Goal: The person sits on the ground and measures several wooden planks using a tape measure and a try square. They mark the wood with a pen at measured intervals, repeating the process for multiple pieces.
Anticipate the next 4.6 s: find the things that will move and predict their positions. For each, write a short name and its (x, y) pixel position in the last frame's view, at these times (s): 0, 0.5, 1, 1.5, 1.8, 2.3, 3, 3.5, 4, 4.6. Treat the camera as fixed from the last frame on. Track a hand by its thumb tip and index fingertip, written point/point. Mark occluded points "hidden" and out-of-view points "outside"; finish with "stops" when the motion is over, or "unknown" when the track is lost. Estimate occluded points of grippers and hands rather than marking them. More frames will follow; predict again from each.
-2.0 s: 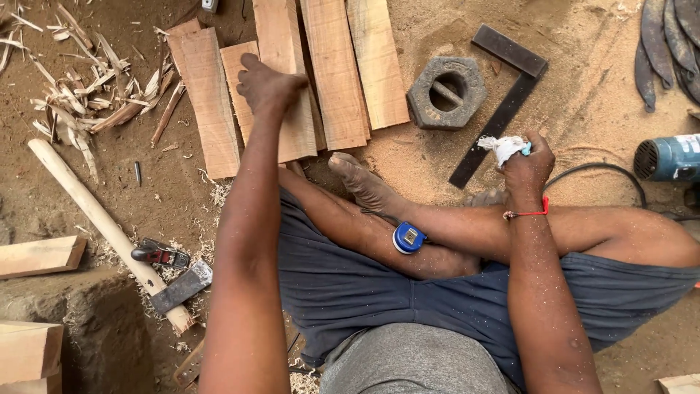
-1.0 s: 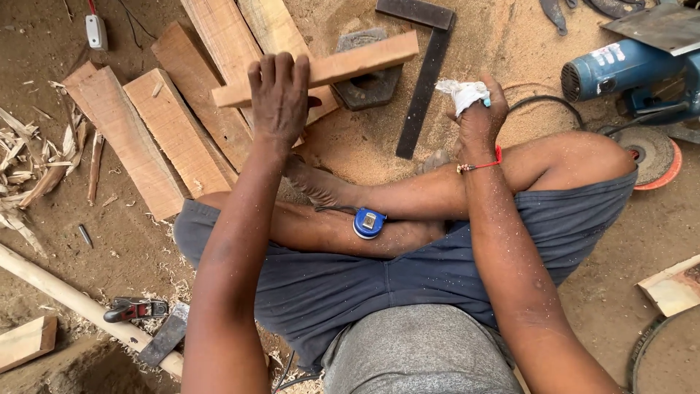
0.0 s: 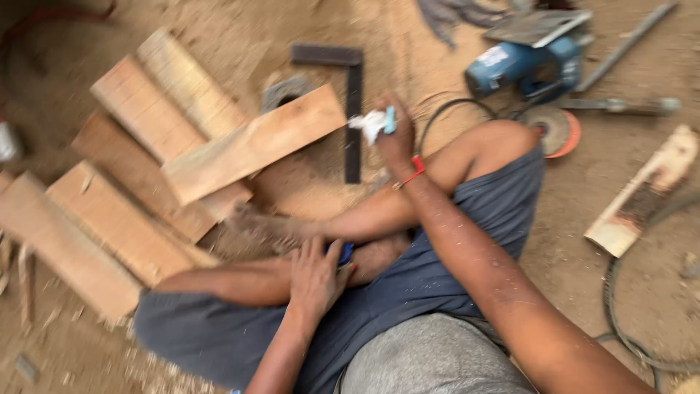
light wooden plank: (255, 143) (245, 146) (248, 137) (251, 126) stops
blue tape measure: (343, 254) (271, 261) (201, 236) (121, 207) (142, 219) (158, 202) (293, 186) (197, 158) stops
light blue pen: (389, 120) (222, 147) (283, 165) (346, 183) (407, 59) (354, 95) (330, 153) (352, 65) (380, 73) (357, 92)
left hand: (353, 268)/(340, 243) (300, 235)/(284, 222) unknown
right hand: (366, 111)/(378, 88) (225, 163)/(195, 135) unknown

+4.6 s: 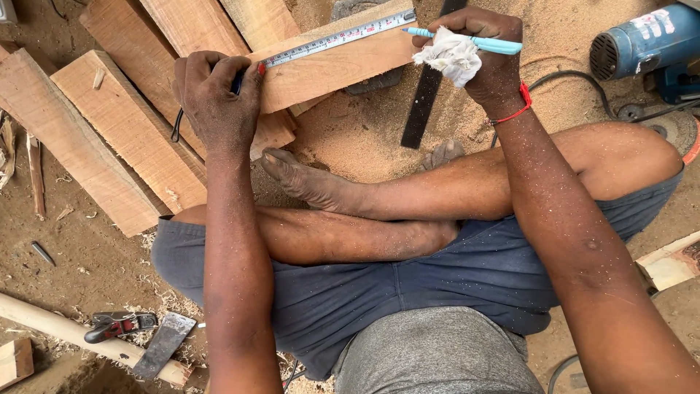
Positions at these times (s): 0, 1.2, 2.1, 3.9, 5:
blue tape measure: (238, 82) (238, 82) (281, 142) (370, 226) (370, 226)
dark metal try square: (429, 79) (429, 79) (429, 79) (373, 23) (393, 61)
light blue pen: (464, 41) (438, 49) (693, 38) (463, 34) (449, 38)
left hand: (256, 68)/(246, 68) (255, 69)/(246, 68) (310, 134)/(296, 131) outside (376, 35)/(363, 12)
right hand: (426, 41)/(433, 31) (405, 53)/(411, 43) outside (441, 28)/(437, 8) (421, 43)/(426, 15)

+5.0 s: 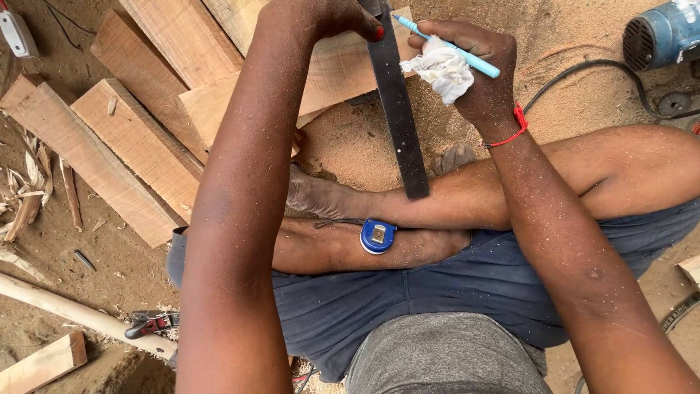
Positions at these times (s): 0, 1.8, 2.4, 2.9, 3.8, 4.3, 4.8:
dark metal try square: (388, 77) (348, 56) (401, 57) (384, 61) (384, 64) stops
light blue pen: (448, 47) (490, 100) (501, 95) (493, 94) (491, 108) (488, 116) (486, 117)
left hand: (377, 41)/(363, 16) outside (361, 96)/(346, 65) (353, 90)/(339, 62) (361, 89)/(340, 62) stops
right hand: (419, 54)/(422, 24) (435, 125)/(467, 68) (468, 72)/(456, 81) (453, 74)/(443, 80) (458, 85)/(442, 88) (454, 90)/(444, 91) (456, 92)/(444, 92)

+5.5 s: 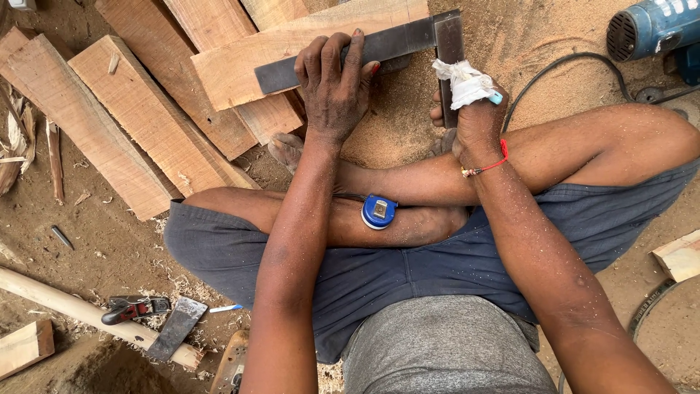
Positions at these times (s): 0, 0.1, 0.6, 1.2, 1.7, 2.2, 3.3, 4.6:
dark metal try square: (396, 41) (396, 38) (395, 38) (395, 40) (395, 38) (398, 37) (390, 3) (388, 3)
light blue pen: (491, 95) (491, 92) (491, 91) (422, 11) hidden hidden (483, 31) (451, 9)
left hand: (376, 61)/(357, 30) (375, 62)/(357, 31) (373, 62)/(358, 33) (372, 59)/(357, 32) (372, 58)/(358, 32) (370, 57)/(357, 33) (353, 9)/outside outside
right hand: (461, 68)/(449, 75) (462, 65)/(449, 72) (462, 66)/(450, 72) outside unknown

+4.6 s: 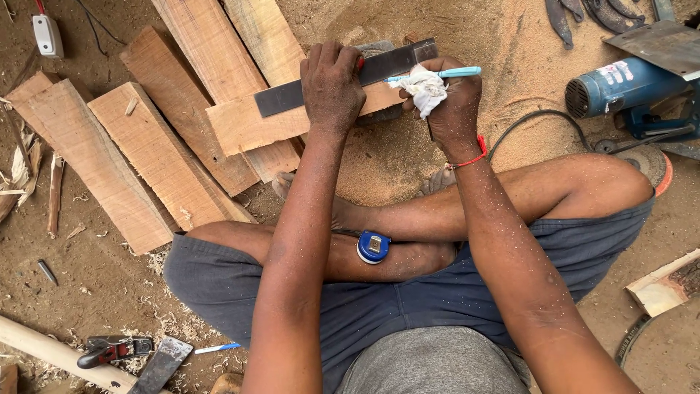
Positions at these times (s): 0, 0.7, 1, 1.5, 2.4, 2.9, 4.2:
dark metal try square: (383, 66) (387, 64) (389, 64) (393, 86) (404, 81) (393, 72) (461, 73)
light blue pen: (437, 74) (488, 53) (469, 78) (456, 153) (474, 127) (452, 62) (528, 126)
left hand: (353, 62)/(356, 57) (353, 61)/(355, 58) (355, 62)/(352, 53) (402, 89)/(348, 20) (427, 95)/(381, 28) (426, 94)/(383, 28) (460, 160)/(431, 95)
right hand: (415, 69)/(414, 69) (458, 50)/(460, 47) (439, 70)/(442, 62) (424, 138)/(419, 132) (458, 113)/(462, 102) (427, 61)/(427, 48) (478, 104)/(492, 93)

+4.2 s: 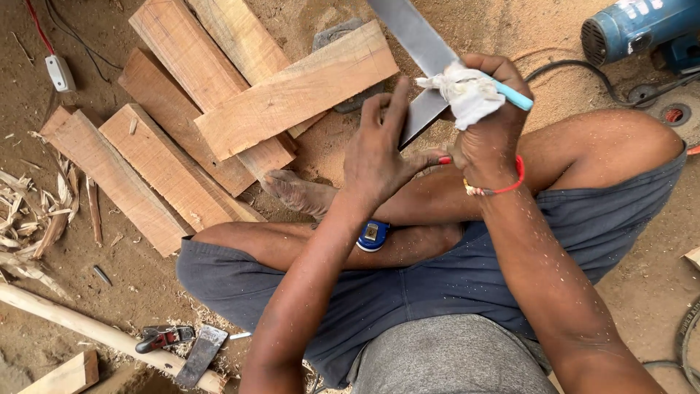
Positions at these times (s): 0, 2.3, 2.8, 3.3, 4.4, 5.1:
dark metal try square: (421, 42) hidden (431, 55) (483, 7) (480, 19) (480, 19)
light blue pen: (503, 90) (422, 83) (473, 84) (514, 59) (455, 65) (453, 72)
right hand: (443, 74)/(458, 58) (390, 86)/(399, 71) (434, 85)/(439, 66) (480, 52)/(477, 67) (436, 80)/(437, 83) (457, 82)/(455, 75)

